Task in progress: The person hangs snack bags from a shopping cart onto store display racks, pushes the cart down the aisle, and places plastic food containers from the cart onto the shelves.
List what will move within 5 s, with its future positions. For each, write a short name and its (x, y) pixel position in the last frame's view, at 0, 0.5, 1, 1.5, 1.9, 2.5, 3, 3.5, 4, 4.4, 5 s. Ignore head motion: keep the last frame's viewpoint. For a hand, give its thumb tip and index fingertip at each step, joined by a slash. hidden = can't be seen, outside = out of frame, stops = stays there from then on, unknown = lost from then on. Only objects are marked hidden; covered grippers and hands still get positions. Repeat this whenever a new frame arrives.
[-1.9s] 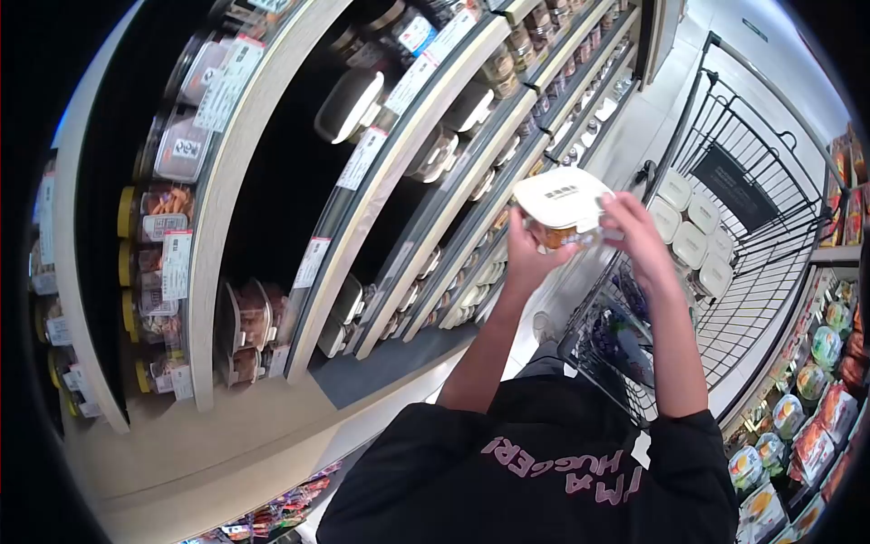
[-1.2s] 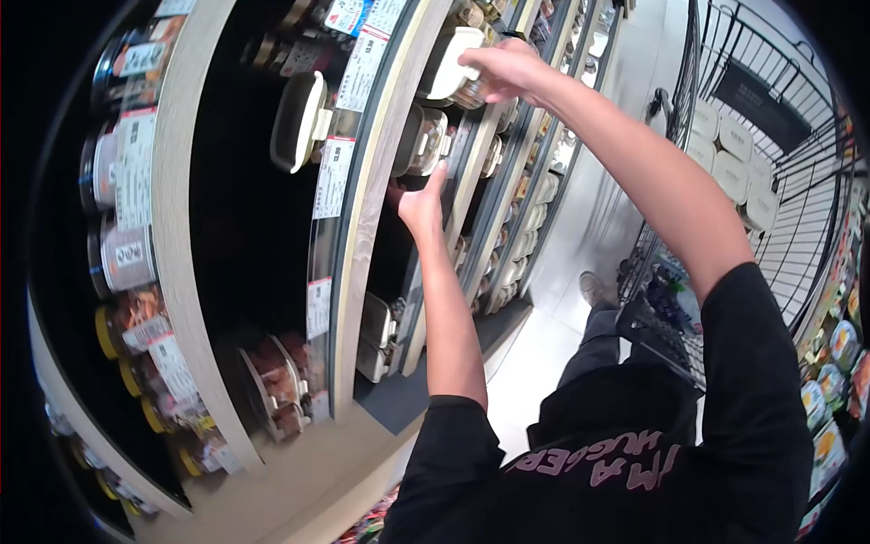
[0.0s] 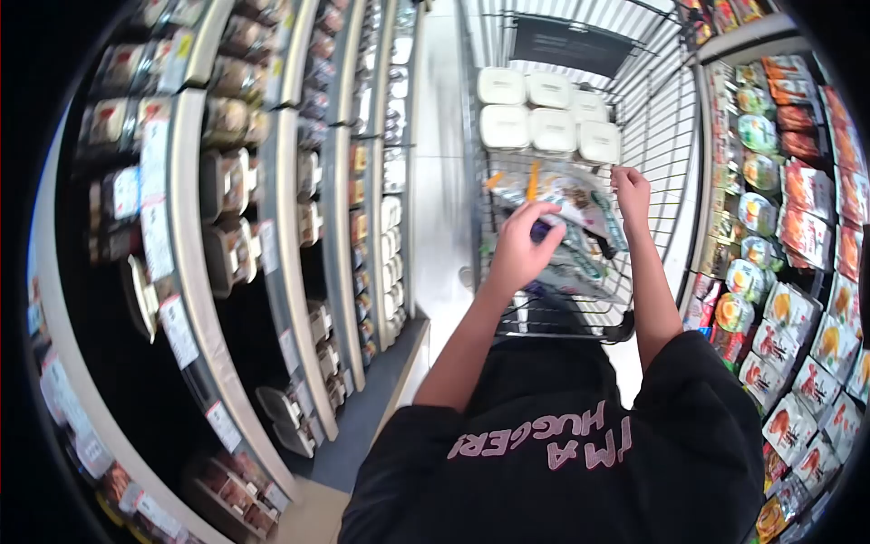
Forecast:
white-lidded container of dark snacks: (598, 143) (601, 141) (614, 145) (525, 307) (378, 411) (249, 491) (186, 427) (209, 423) (211, 443) stops
left hand: (560, 225)/(555, 209) (590, 154)/(585, 158) (588, 145)/(586, 149) (451, 343)/(444, 255) (406, 434)/(324, 396) (287, 497)/(251, 501) (243, 483)/(227, 481) (257, 481)/(248, 478) (286, 429)/(274, 425) (506, 239)/(504, 225) (537, 147)/(536, 152)
right hand: (612, 170)/(607, 173) (615, 154)/(615, 149) (633, 165)/(642, 164) (593, 247)/(566, 254) (406, 381)/(403, 372) (241, 494)/(237, 469) (167, 424)/(178, 409) (195, 417)/(200, 395) (228, 449)/(228, 436) (577, 208)/(572, 221) (570, 138)/(572, 144)

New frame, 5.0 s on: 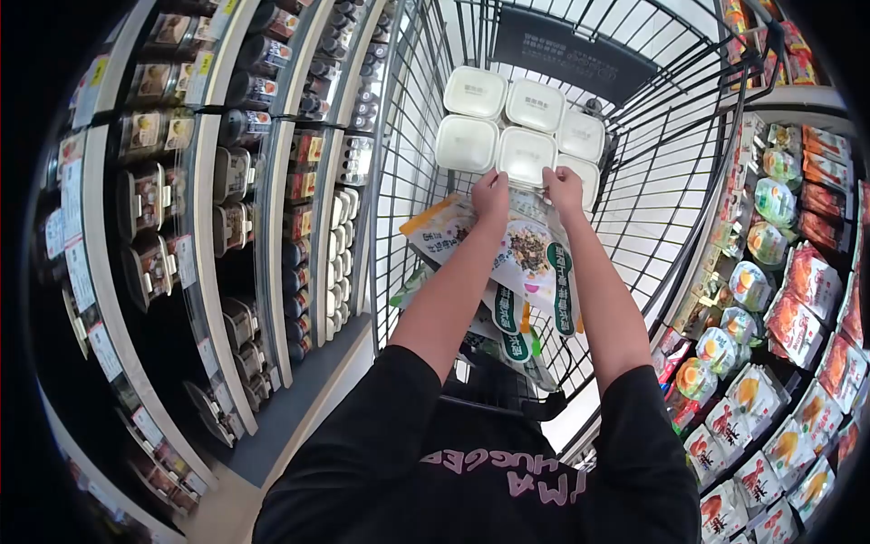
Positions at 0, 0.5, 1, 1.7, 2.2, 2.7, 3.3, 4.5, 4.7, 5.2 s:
white-lidded container of dark snacks: (526, 156) (536, 183) (371, 343) (131, 472) (129, 446) (133, 434) (133, 433) (123, 452) stops
left hand: (500, 174)/(501, 180) (500, 181)/(502, 185) (327, 367)/(342, 325) (154, 487)/(143, 484) (146, 470)/(141, 467) (159, 467)/(153, 462) (160, 464)/(159, 454) (278, 389)/(268, 360) (447, 227)/(450, 214) (441, 157)/(431, 162)
right hand: (546, 171)/(548, 177) (558, 193)/(560, 200) (483, 346)/(470, 313) (115, 465)/(112, 445) (106, 422)/(99, 405) (116, 428)/(119, 414) (109, 426)/(115, 411) (335, 359)/(326, 336) (507, 221)/(507, 213) (485, 148)/(487, 151)

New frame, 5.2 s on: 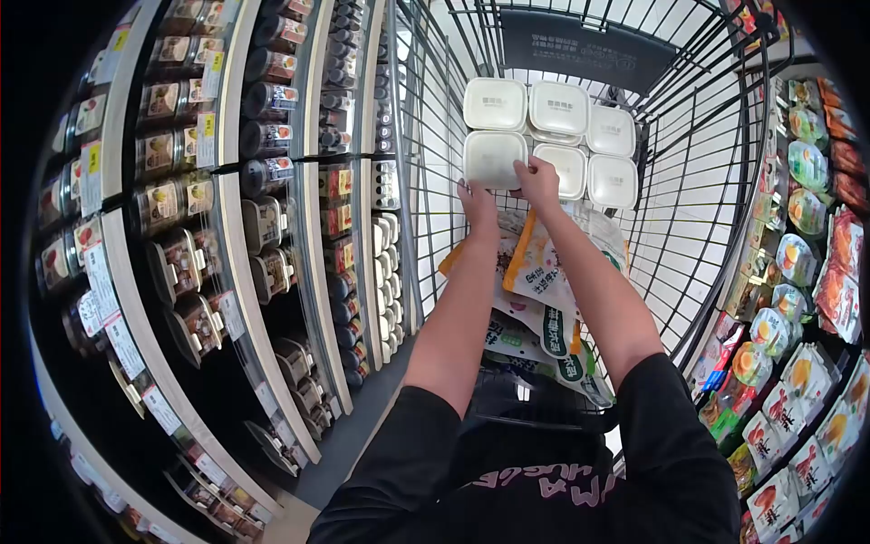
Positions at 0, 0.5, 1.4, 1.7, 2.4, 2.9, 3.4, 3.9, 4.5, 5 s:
white-lidded clear snack container: (495, 160) (538, 198) (169, 483) (162, 456) (172, 437) stops
white-lidded container of brown snacks: hidden (494, 165) (494, 165) (494, 165) (494, 165) (494, 165) (494, 165) (499, 165) (514, 248) outside
left hand: (471, 178)/(462, 182) (483, 210)/(502, 197) (197, 511)/(184, 507) (182, 491)/(180, 487) (189, 507)/(183, 494) (340, 406)/(330, 380) (510, 197)/(503, 197) (488, 181)/(483, 178) (478, 257)/(487, 252) outside/(241, 508)
right hand: (515, 163)/(518, 164) (574, 203)/(570, 212) (154, 488)/(163, 476) (141, 442)/(145, 432) (158, 434)/(152, 425) (346, 360)/(363, 364) (590, 203)/(586, 206) (512, 182)/(505, 191) (558, 228)/(556, 208) outside/(260, 526)

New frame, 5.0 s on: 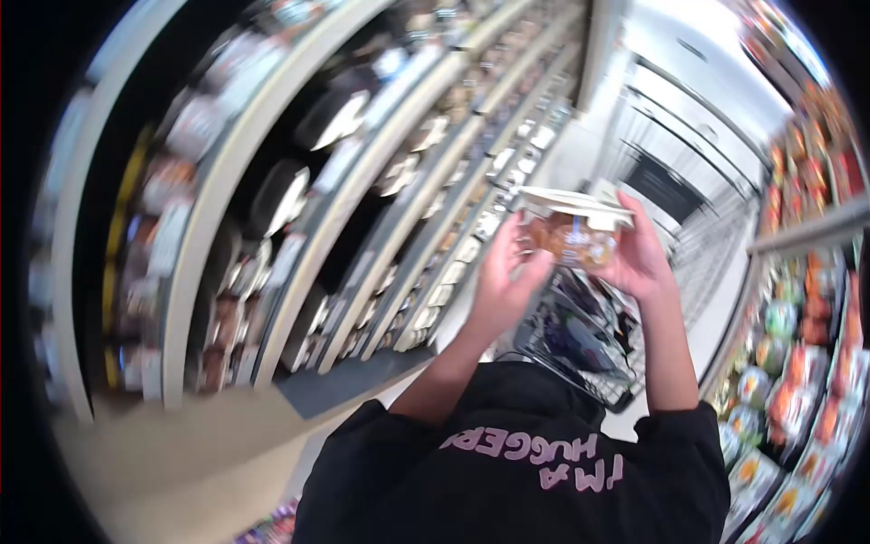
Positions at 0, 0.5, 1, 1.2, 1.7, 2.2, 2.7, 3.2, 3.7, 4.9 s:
white-lidded container of brown snacks: (574, 227) (406, 278) (400, 270) (367, 243) (361, 227) (366, 219) stops
white-lidded clear snack container: (621, 251) (621, 251) (621, 251) (621, 251) (621, 251) (621, 251) (621, 251) (621, 251) (620, 245) (430, 278)
left hand: (550, 258)/(521, 211) (415, 315)/(379, 268) (419, 295)/(377, 269) (387, 265)/(351, 243) (332, 225)/(327, 223) (336, 225)/(327, 222) (484, 258)/(487, 248) (612, 245)/(605, 239) (606, 248)/(603, 247) (428, 310)/(384, 252)
right hand: (624, 193)/(575, 207) (426, 231)/(419, 253) (420, 252)/(420, 251) (386, 227)/(383, 233) (369, 208)/(371, 209) (373, 224)/(381, 208) (569, 265)/(564, 262) (631, 266)/(628, 269) (630, 261)/(629, 266) (473, 232)/(452, 241)

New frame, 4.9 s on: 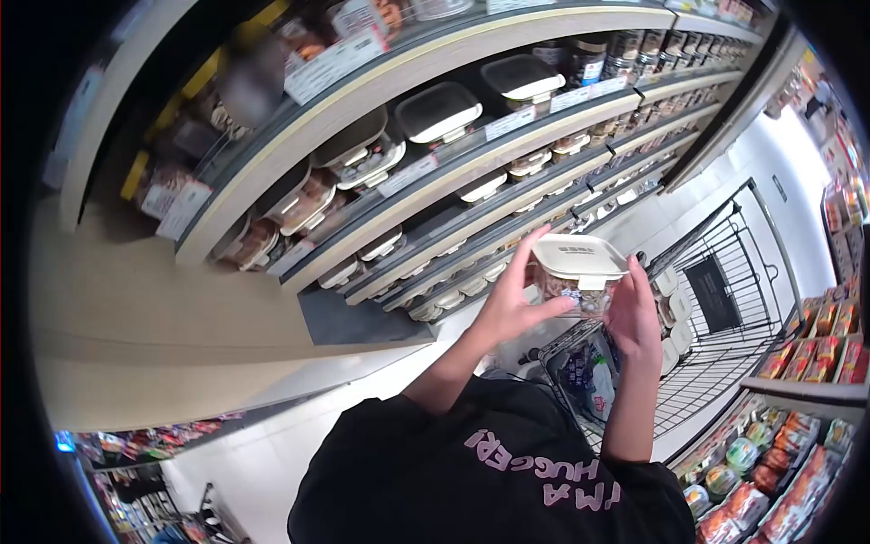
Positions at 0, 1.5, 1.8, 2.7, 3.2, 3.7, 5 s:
white-lidded clear snack container: (578, 273) (438, 111) (436, 97) stops
white-lidded clear snack container: hidden hidden hidden (666, 354) (691, 342) (688, 313) (532, 68)
left hand: (572, 301)/(548, 228) (462, 171)/(428, 141) (557, 285)/(568, 280) (655, 353)/(652, 347) (683, 327)/(678, 331) (677, 281)/(666, 283) (514, 143)/(500, 128)
right hand: (634, 257)/(598, 252) (475, 75)/(481, 92) (600, 242)/(588, 241) (669, 365)/(667, 369) (703, 352)/(696, 356) (714, 312)/(696, 307) (563, 53)/(554, 69)

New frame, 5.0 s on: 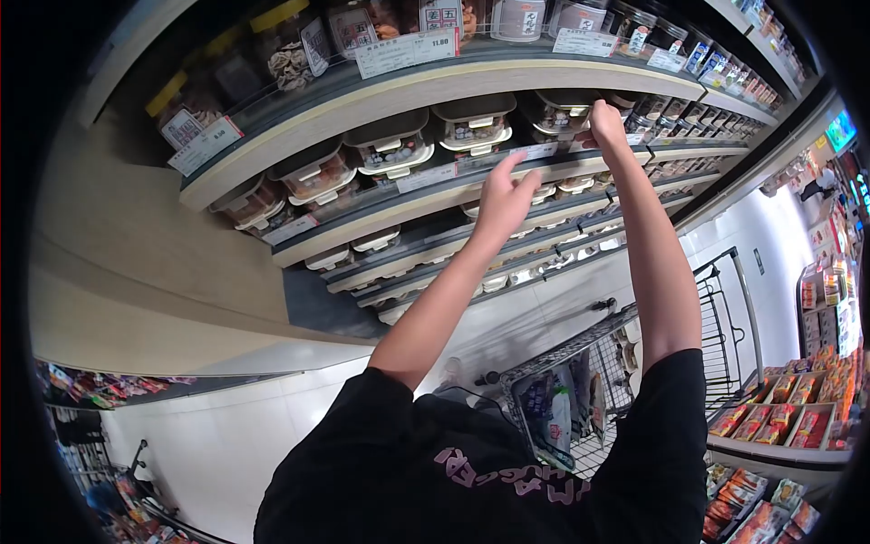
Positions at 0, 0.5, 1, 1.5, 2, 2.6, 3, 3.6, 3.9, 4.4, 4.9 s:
white-lidded container of plum strips: (645, 353) (645, 353) (645, 353) (645, 353) (643, 355) (656, 375) (610, 368) (498, 331) (488, 327) (474, 233) (488, 202)
left hand: (538, 172)/(525, 155) (563, 158)/(522, 126) (565, 281)/(572, 269) (625, 364)/(624, 358) (633, 357)/(629, 348) (646, 369)/(641, 370) (597, 402)/(603, 332) (474, 328)/(477, 296) (477, 347)/(463, 291) (480, 263)/(461, 227) (476, 206)/(478, 203)
right hand: (597, 102)/(584, 114) (586, 103)/(570, 116) (638, 217)/(620, 212) (641, 395)/(628, 400) (640, 367)/(637, 369) (660, 396)/(655, 393) (641, 378)/(626, 363) (562, 324)/(532, 318) (530, 313)/(516, 303) (491, 248)/(501, 231) (494, 214)/(510, 200)

